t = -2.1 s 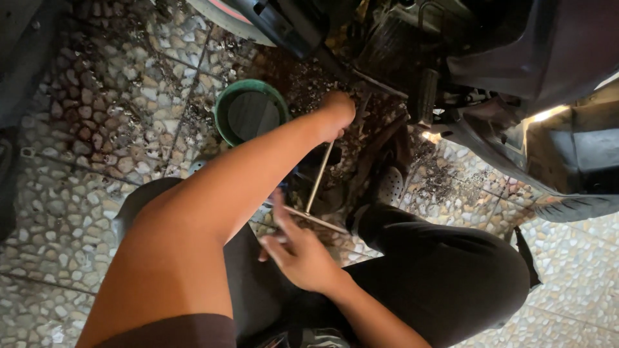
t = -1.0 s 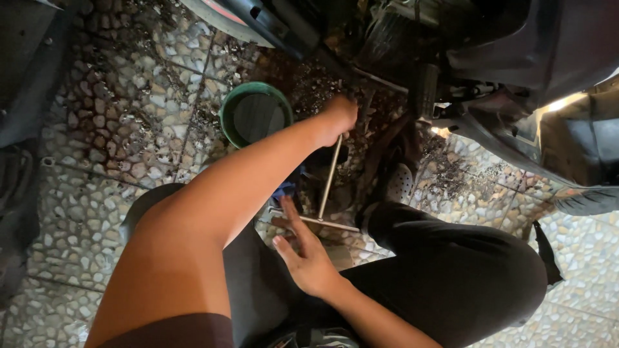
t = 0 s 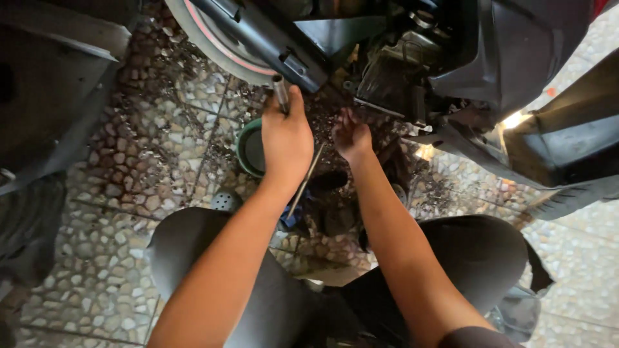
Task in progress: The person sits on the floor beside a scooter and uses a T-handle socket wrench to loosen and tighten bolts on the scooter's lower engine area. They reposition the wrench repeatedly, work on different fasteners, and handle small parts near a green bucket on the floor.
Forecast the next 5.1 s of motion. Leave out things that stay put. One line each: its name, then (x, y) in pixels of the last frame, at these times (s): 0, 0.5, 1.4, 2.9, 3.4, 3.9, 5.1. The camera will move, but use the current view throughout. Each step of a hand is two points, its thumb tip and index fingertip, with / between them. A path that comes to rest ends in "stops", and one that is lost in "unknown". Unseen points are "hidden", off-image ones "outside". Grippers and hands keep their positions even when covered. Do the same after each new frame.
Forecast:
metal T-handle socket wrench: (292, 140) (282, 120) (295, 134) (337, 176) (335, 179) (341, 175) (340, 195)
left hand: (296, 88)/(299, 108) (287, 66)/(291, 77) (303, 80)/(306, 97) (320, 209)/(318, 182) (323, 252)/(328, 217) (325, 251)/(325, 217) (344, 247)/(341, 243)
right hand: (354, 116)/(349, 109) (362, 107)/(354, 108) (353, 105)/(349, 108) (338, 170)/(328, 178) (339, 165)/(330, 178) (339, 160)/(330, 174) (344, 148)/(335, 152)

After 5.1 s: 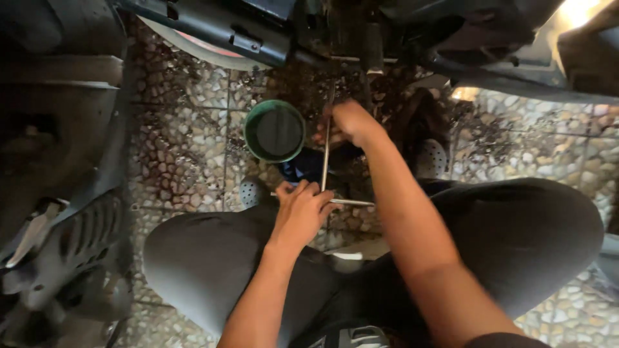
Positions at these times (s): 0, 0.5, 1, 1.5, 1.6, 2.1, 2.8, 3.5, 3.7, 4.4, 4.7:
metal T-handle socket wrench: (327, 155) (327, 142) (321, 131) (323, 131) (320, 130) (316, 131) (308, 126) (308, 129) (311, 127) (302, 123) (305, 120)
left hand: (331, 204)/(329, 201) (337, 193)/(325, 187) (312, 194)/(318, 189) (306, 178)/(326, 189) (301, 180)/(319, 184) (313, 202)/(295, 189) (311, 190)/(307, 160) (287, 190)/(276, 162) (309, 197)/(307, 169) (282, 191)/(271, 152) (287, 196)/(271, 161)
right hand: (328, 106)/(323, 113) (328, 93)/(326, 99) (331, 77)/(325, 87) (318, 75)/(315, 88) (319, 77)/(315, 90) (317, 76)/(313, 88) (310, 72)/(306, 88) (310, 70)/(305, 84) (310, 70)/(305, 84) (311, 66)/(305, 83) (313, 64)/(308, 79)

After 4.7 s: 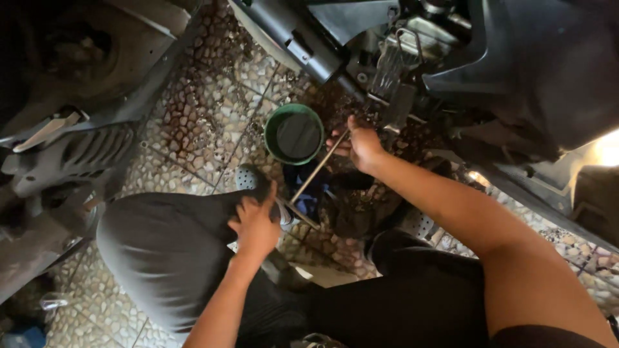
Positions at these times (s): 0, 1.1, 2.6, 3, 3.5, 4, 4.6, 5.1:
metal T-handle socket wrench: (324, 159) (319, 168) (313, 178) (312, 171) (310, 169) (311, 174) (310, 170) (318, 174)
left hand: (276, 222)/(276, 186) (282, 213)/(276, 197) (285, 209)/(294, 211) (277, 211)/(286, 215) (277, 211)/(283, 215) (280, 213)/(284, 216) (279, 213)/(286, 218) (284, 222)/(286, 221)
right hand: (353, 116)/(342, 125) (351, 112)/(342, 127) (356, 126)/(349, 131) (371, 111)/(363, 110) (370, 115)/(362, 107) (369, 119)/(366, 115) (365, 120)/(361, 115) (355, 124)/(348, 117)

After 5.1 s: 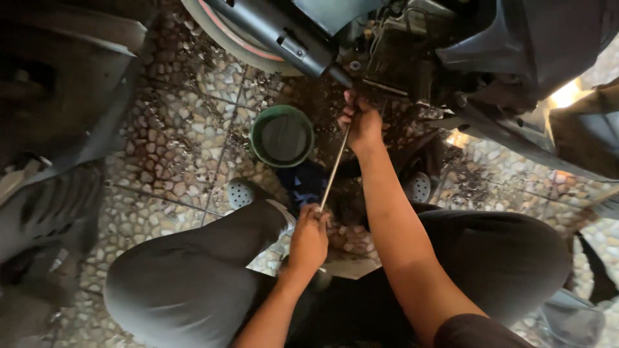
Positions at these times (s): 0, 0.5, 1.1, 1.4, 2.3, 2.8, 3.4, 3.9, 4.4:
metal T-handle socket wrench: (339, 158) (335, 158) (332, 158) (327, 151) (333, 164) (323, 165) (333, 166) (312, 159) (318, 164)
left hand: (323, 214)/(322, 212) (317, 215)/(316, 202) (312, 216)/(316, 202) (300, 207)/(302, 200) (349, 260)/(338, 238) (312, 225)/(300, 215) (306, 244)/(302, 217) (294, 232)/(310, 237) (296, 245)/(306, 215)
right hand: (360, 98)/(352, 92) (360, 94)/(355, 88) (359, 94)/(354, 92) (358, 99)/(347, 97) (338, 107)/(332, 103) (346, 101)/(341, 99) (344, 100)/(344, 102) (331, 110)/(328, 107) (332, 113)/(327, 107)

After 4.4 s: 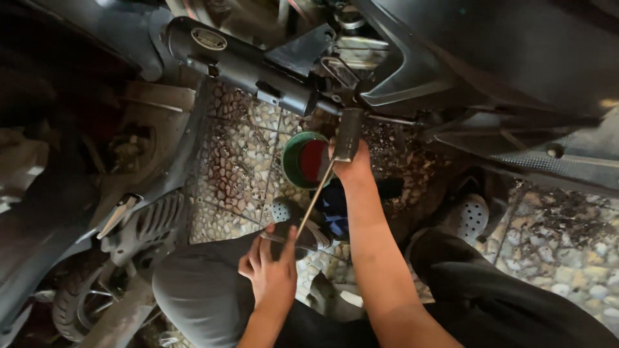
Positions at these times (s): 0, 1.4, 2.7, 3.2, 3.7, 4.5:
metal T-handle socket wrench: (323, 182) (319, 184) (173, 286) (123, 265) (99, 118) (299, 233)
small metal bolt: hidden hidden (236, 174) (266, 167) (274, 98) hidden
left hand: (289, 255)/(293, 229) (287, 253)/(293, 251) (197, 190)/(218, 178) (232, 160)/(250, 156) (269, 110)/(270, 94) (232, 125)/(239, 113)
right hand: (351, 130)/(343, 126) (346, 129)/(338, 130) (256, 198)/(262, 170) (286, 186)/(282, 158) (314, 131)/(316, 108) (377, 208)/(379, 198)

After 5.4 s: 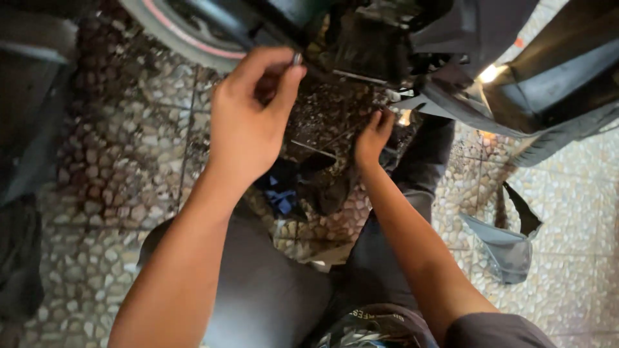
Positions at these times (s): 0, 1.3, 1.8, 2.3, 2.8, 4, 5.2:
blue and black rag: (280, 193) (280, 193) (280, 193) (294, 190) (317, 155) (290, 199) (290, 199)
small black cloth: (317, 162) (317, 162) (317, 162) (317, 162) (317, 162) (317, 162) (351, 152)
left hand: (299, 72)/(291, 63) (293, 60)/(294, 61) (294, 74)/(299, 73) (298, 72)/(290, 94) (305, 68)/(295, 93) (295, 80)/(293, 95) (313, 75)/(312, 68)
right hand: (377, 112)/(381, 108) (354, 127)/(354, 126) (327, 178)/(325, 167) (312, 198)/(304, 191) (317, 197)/(321, 184) (305, 199)/(303, 191) (361, 161)/(363, 154)

